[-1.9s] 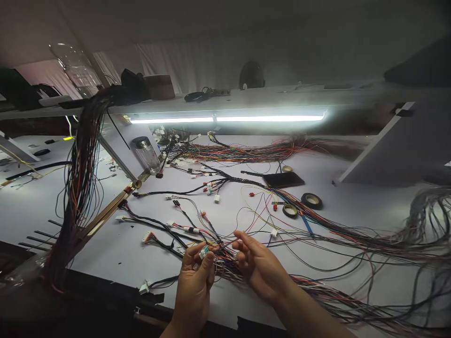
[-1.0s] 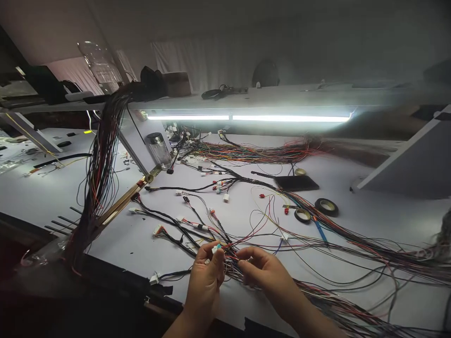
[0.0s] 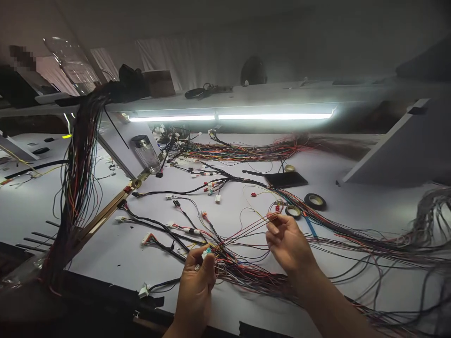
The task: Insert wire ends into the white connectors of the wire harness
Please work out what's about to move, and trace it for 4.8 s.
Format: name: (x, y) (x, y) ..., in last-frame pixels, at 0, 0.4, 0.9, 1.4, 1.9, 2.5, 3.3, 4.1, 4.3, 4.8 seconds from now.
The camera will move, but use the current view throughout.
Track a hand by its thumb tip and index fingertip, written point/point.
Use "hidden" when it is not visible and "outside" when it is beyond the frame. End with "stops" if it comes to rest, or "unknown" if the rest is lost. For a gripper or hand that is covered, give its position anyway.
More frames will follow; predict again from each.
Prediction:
multicolored wire harness: (233, 269) (235, 266) (234, 268) (217, 271) (221, 273) (221, 274) (219, 274) (211, 272) (220, 271) (226, 267)
teal and white connector: (206, 253) (211, 249) (219, 245) (219, 245) (219, 245) (219, 245) (219, 245) (219, 245) (219, 245) (219, 227)
white plastic connector: hidden hidden (199, 249) (200, 252) (208, 261) (212, 265) (209, 264) (177, 264) (182, 264) (195, 284)
left hand: (210, 254)/(207, 250) (212, 251)/(208, 248) (199, 239)/(196, 234) (201, 252)/(198, 242) (206, 259)/(205, 261) (212, 265)/(212, 264) (210, 263)/(209, 261) (179, 263)/(176, 260) (181, 259)/(180, 265) (207, 284)/(210, 272)
right hand: (275, 215)/(277, 218) (269, 216)/(265, 218) (324, 190)/(330, 179) (226, 259)/(222, 264) (227, 265)/(224, 270) (225, 265)/(224, 274) (221, 267)/(219, 271) (219, 272)/(211, 259) (230, 243)/(221, 229) (227, 228)/(221, 223)

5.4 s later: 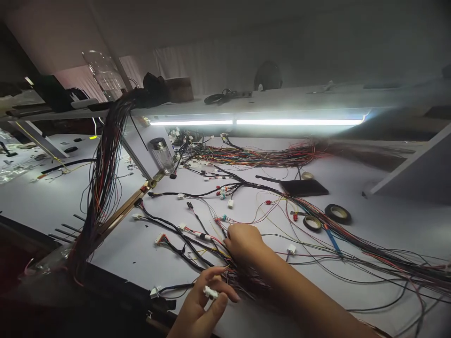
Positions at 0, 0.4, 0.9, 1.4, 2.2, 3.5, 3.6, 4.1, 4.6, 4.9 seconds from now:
multicolored wire harness: (236, 272) (232, 275) (230, 273) (227, 277) (235, 282) (235, 283) (236, 283) (229, 285) (237, 289) (243, 292)
white plastic connector: (210, 293) (192, 258) (213, 238) (208, 237) hidden (227, 329) stops
left hand: (226, 294)/(225, 273) (210, 253)/(202, 240) (227, 235)/(222, 239) (221, 237)/(204, 210) (236, 325)/(250, 326) (228, 250)/(227, 255) (229, 251)/(228, 256) (225, 246)/(224, 253) (228, 265)/(231, 255) (234, 268)/(246, 257)
right hand: (227, 239)/(230, 241) (232, 251)/(223, 241) (236, 253)/(226, 225) (233, 236)/(226, 211) (247, 261)/(238, 257) (244, 262)/(239, 255) (238, 262)/(234, 262) (236, 270)/(232, 273) (240, 262)/(237, 265) (246, 252)/(238, 238)

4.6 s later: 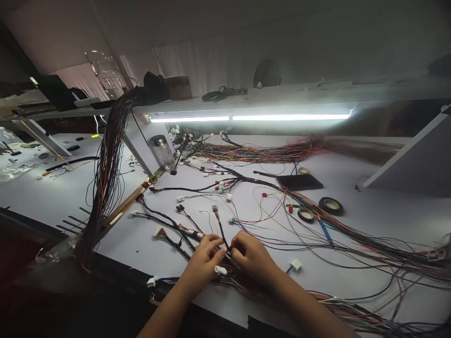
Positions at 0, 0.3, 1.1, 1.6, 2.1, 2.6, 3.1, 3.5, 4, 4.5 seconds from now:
multicolored wire harness: (233, 272) (238, 275) (235, 277) (238, 277) (242, 280) (234, 277) (236, 280) (241, 284) (251, 290) (237, 281)
left hand: (225, 251)/(228, 243) (230, 254)/(242, 245) (230, 240)/(232, 245) (234, 253)/(234, 256) (235, 255)/(239, 262) (233, 252)/(237, 257) (239, 263)/(245, 267) (243, 264)/(248, 265) (255, 265)/(256, 257) (241, 236)/(240, 245)
right hand: (237, 249)/(233, 251) (242, 240)/(235, 226) (239, 247)/(238, 251) (246, 238)/(241, 241) (243, 249)/(241, 256) (256, 250)/(255, 256) (270, 253)/(269, 257) (276, 231)/(277, 238) (263, 228)/(264, 236) (283, 245)/(278, 252)

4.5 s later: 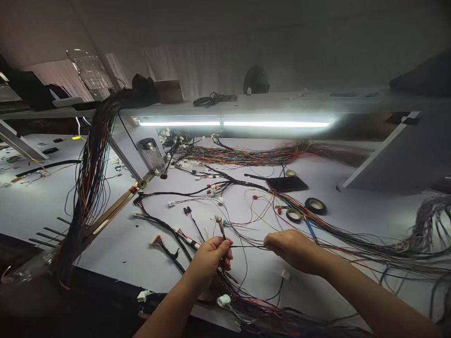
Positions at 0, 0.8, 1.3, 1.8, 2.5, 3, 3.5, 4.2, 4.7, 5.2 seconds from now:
multicolored wire harness: (229, 286) (228, 286) (231, 293) (232, 288) (218, 264) (210, 262) (212, 269) (215, 279) (213, 280) (214, 284)
flat black cutter blade: (256, 177) (256, 177) (256, 177) (256, 177) (255, 176) (252, 181) (259, 215) (216, 260) (214, 262) (217, 270)
left hand: (232, 241)/(232, 250) (236, 241)/(237, 245) (236, 243)/(236, 254) (240, 241)/(243, 248) (220, 228)/(217, 220) (210, 234)/(209, 228) (210, 233)/(206, 232) (201, 241)/(196, 246) stops
right hand: (273, 247)/(269, 254) (246, 236)/(248, 252) (245, 224)/(246, 233) (261, 192)/(266, 202) (259, 182)/(257, 182) (256, 183)/(255, 181) (259, 212)/(255, 217) (234, 275)/(216, 262) (236, 280)/(213, 262) (243, 294)/(215, 266)

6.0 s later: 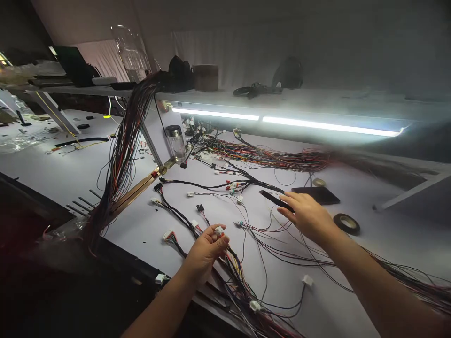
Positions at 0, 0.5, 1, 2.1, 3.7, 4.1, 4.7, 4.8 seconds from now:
multicolored wire harness: (237, 282) (241, 279) (242, 284) (244, 289) (247, 316) (247, 316) (247, 298) (247, 302)
left hand: (229, 238)/(225, 229) (245, 255)/(245, 247) (237, 254)/(246, 259) (258, 256)/(251, 235) outside outside outside (185, 312)/(189, 311)
right hand: (280, 207)/(279, 200) (244, 261)/(247, 274) (249, 275)/(252, 287) (251, 291)/(241, 291) outside (277, 292)/(268, 286) (244, 240)/(243, 245) (243, 247)/(244, 251)

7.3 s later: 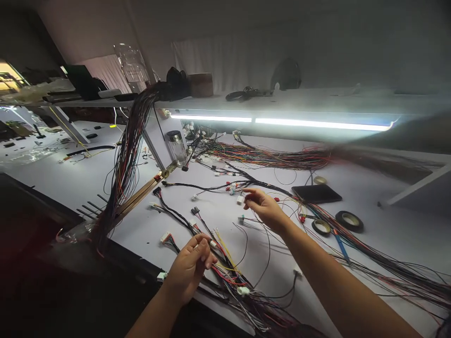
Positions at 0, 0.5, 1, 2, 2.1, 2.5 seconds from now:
white plastic connector: (210, 244) (198, 254) hidden hidden hidden hidden
left hand: (207, 239)/(209, 240) (209, 261)/(206, 238) (236, 240)/(235, 223) (214, 246)/(227, 248) (211, 246)/(226, 248) (216, 255)/(220, 253)
right hand: (248, 199)/(241, 190) (259, 224)/(253, 223) (242, 258)/(238, 257) (236, 262)/(242, 272) (235, 272)/(241, 277) (239, 260)/(235, 259)

